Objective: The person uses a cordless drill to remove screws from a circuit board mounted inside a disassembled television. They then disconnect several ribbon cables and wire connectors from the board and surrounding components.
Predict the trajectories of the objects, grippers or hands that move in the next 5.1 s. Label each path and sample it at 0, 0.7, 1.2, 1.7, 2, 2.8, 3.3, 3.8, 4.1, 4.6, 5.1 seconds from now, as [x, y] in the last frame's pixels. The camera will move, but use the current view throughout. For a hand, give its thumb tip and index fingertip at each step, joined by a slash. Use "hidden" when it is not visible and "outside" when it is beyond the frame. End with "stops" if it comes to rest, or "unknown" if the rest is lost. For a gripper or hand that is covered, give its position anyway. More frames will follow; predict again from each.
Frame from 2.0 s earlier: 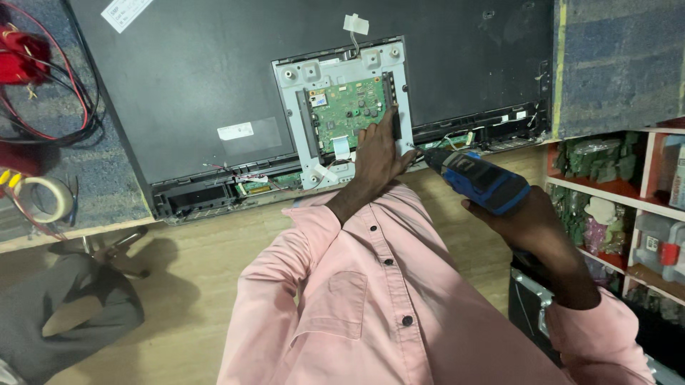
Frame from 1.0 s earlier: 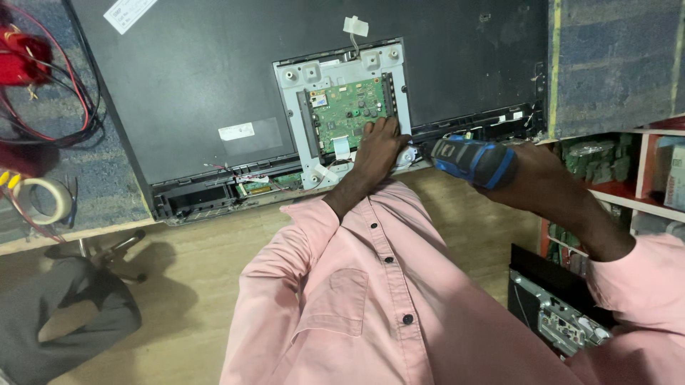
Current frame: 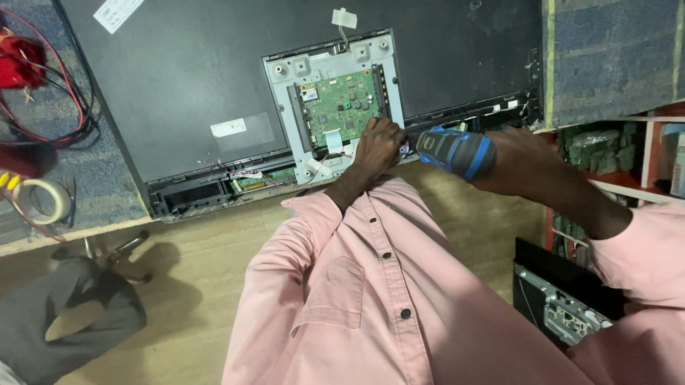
blue and black cordless drill: [455, 153] [465, 143] [457, 145] [484, 138] [537, 99] [455, 39] [451, 35] [439, 28] [441, 19] [445, 8] [463, 14]
left hand: [397, 142]/[401, 135] [406, 143]/[410, 130] [381, 138]/[389, 121] [403, 136]/[405, 132] [370, 103]/[375, 105] [381, 54]/[352, 13] [386, 48]/[348, 14] [378, 54]/[364, 20] [377, 54]/[372, 34] [377, 53]/[374, 39] [333, 37]/[340, 43]
right hand: [469, 178]/[478, 161] [472, 178]/[477, 153] [476, 172]/[489, 159] [480, 177]/[481, 146] [512, 142]/[506, 111] [447, 79]/[454, 63] [441, 74]/[446, 59] [451, 60]/[457, 41] [447, 55]/[454, 25] [441, 52]/[445, 25] [448, 62]/[441, 25]

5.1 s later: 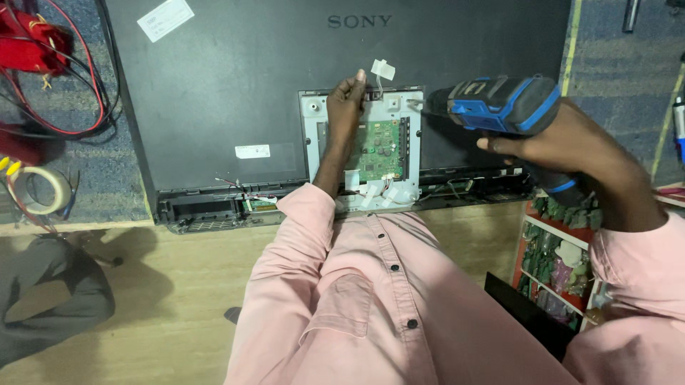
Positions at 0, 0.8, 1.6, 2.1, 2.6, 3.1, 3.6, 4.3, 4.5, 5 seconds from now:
blue and black cordless drill: [503, 107] [480, 110] [471, 108] [472, 101] [474, 102] [471, 102] [507, 112] [413, 110] [411, 112] [394, 110]
left hand: [364, 80]/[369, 85] [357, 88]/[375, 84] [356, 91]/[371, 82] [361, 96]/[375, 89] [368, 99]/[378, 91] [393, 109]/[395, 93] [391, 107]/[389, 103] [288, 105]/[310, 100] [282, 104]/[310, 99] [267, 108]/[310, 95]
right hand: [481, 147]/[479, 109] [464, 146]/[474, 117] [464, 145]/[473, 113] [470, 144]/[471, 119] [469, 142]/[471, 124] [467, 143]/[477, 124] [482, 157]/[485, 119] [399, 153]/[401, 126] [399, 154]/[400, 131] [396, 150]/[401, 114]

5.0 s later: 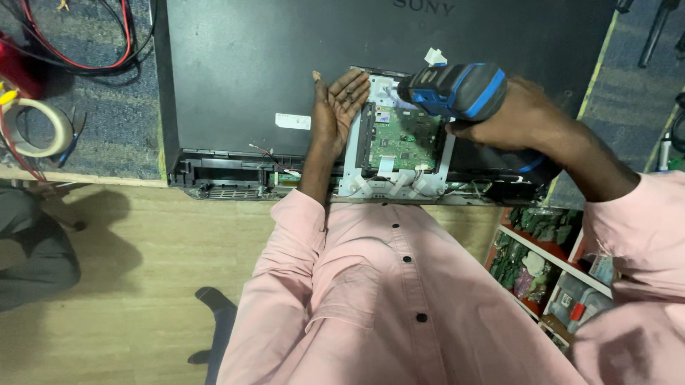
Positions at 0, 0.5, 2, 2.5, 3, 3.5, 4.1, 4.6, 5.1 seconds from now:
blue and black cordless drill: [457, 92] [468, 82] [487, 76] [457, 79] [456, 83] [455, 84] [439, 69] [441, 88] [507, 159]
left hand: [313, 76]/[358, 71] [341, 72]/[361, 70] [341, 57]/[346, 63] [384, 91]/[364, 67] [384, 85]/[363, 59] [380, 86]/[364, 60] [375, 87]/[370, 70] [369, 83]/[369, 77] [354, 83]/[360, 67]
right hand: [453, 132]/[462, 98] [456, 126]/[456, 98] [468, 124]/[466, 87] [443, 124]/[445, 108] [441, 124]/[449, 106] [442, 125]/[449, 114] [441, 111]/[453, 101] [436, 130]/[446, 101] [476, 183]/[484, 159]

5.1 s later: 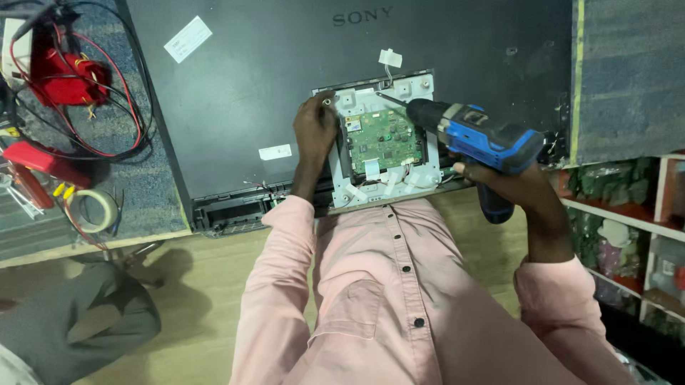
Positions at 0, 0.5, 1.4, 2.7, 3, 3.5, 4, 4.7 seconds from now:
blue and black cordless drill: [487, 139] [636, 159] [606, 184] [683, 88] [671, 90] outside [676, 100] outside
left hand: [329, 106]/[330, 92] [350, 126]/[341, 131] [342, 115]/[327, 112] [601, 55]/[598, 53] [646, 13]/[644, 16] outside outside outside
right hand: [461, 170]/[465, 144] [578, 176]/[587, 142] [554, 200]/[564, 182] [644, 118]/[681, 98] [636, 122]/[668, 97] [656, 120]/[677, 104] [641, 127]/[660, 109] [648, 126]/[680, 106]

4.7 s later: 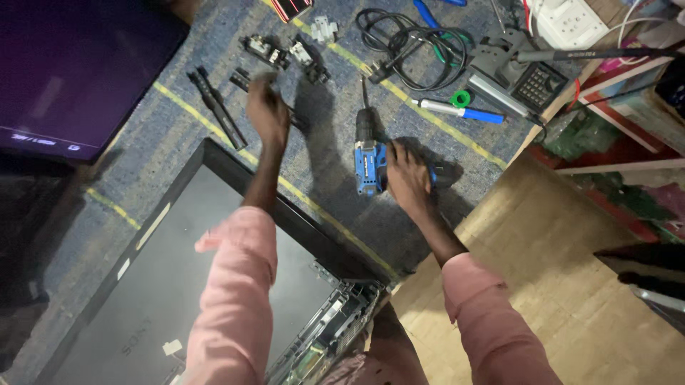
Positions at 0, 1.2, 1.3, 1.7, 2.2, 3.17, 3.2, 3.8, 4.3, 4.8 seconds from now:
blue and black cordless drill: [372, 167] [301, 271] [301, 271] [301, 271] [301, 271] [301, 271] [301, 271] [301, 271] [339, 193] [332, 196]
left hand: [273, 93]/[275, 83] outside outside outside outside outside outside outside outside outside
right hand: [395, 174]/[392, 144] outside outside [284, 384]/[301, 376] [290, 378]/[295, 368] [289, 383]/[298, 371] [289, 384]/[298, 371] [366, 245]/[369, 231] [364, 185]/[383, 161] [363, 191]/[344, 161]

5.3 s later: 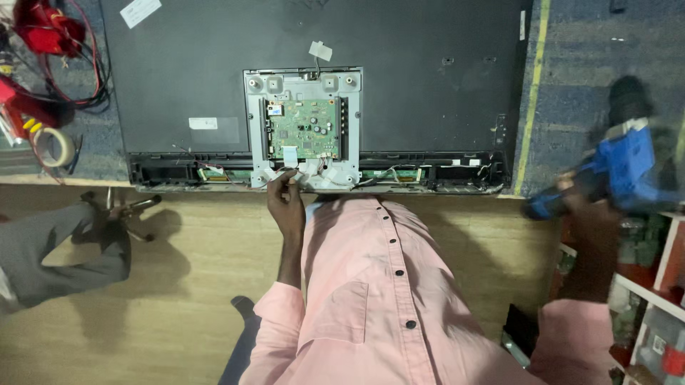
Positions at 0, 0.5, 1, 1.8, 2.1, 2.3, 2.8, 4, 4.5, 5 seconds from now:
blue and black cordless drill: [626, 166] [375, 226] [344, 229] [295, 227] [312, 214] [326, 210] [319, 211] [303, 220] [284, 215] [291, 206]
left hand: [293, 183]/[293, 173] [293, 189]/[275, 170] [315, 192]/[274, 160] [305, 191]/[287, 165] [302, 192]/[294, 175] [301, 191]/[295, 179] [265, 174]/[271, 165] [296, 192]/[281, 170] [293, 192]/[287, 176] [291, 194]/[290, 179]
right hand: [564, 185]/[576, 175] [376, 249]/[384, 235] [357, 246]/[376, 242] [321, 245]/[328, 221] [343, 229]/[353, 223] [347, 238]/[366, 223] [328, 240]/[340, 213] [325, 236]/[343, 233] [307, 235]/[330, 221] [333, 226]/[342, 213]

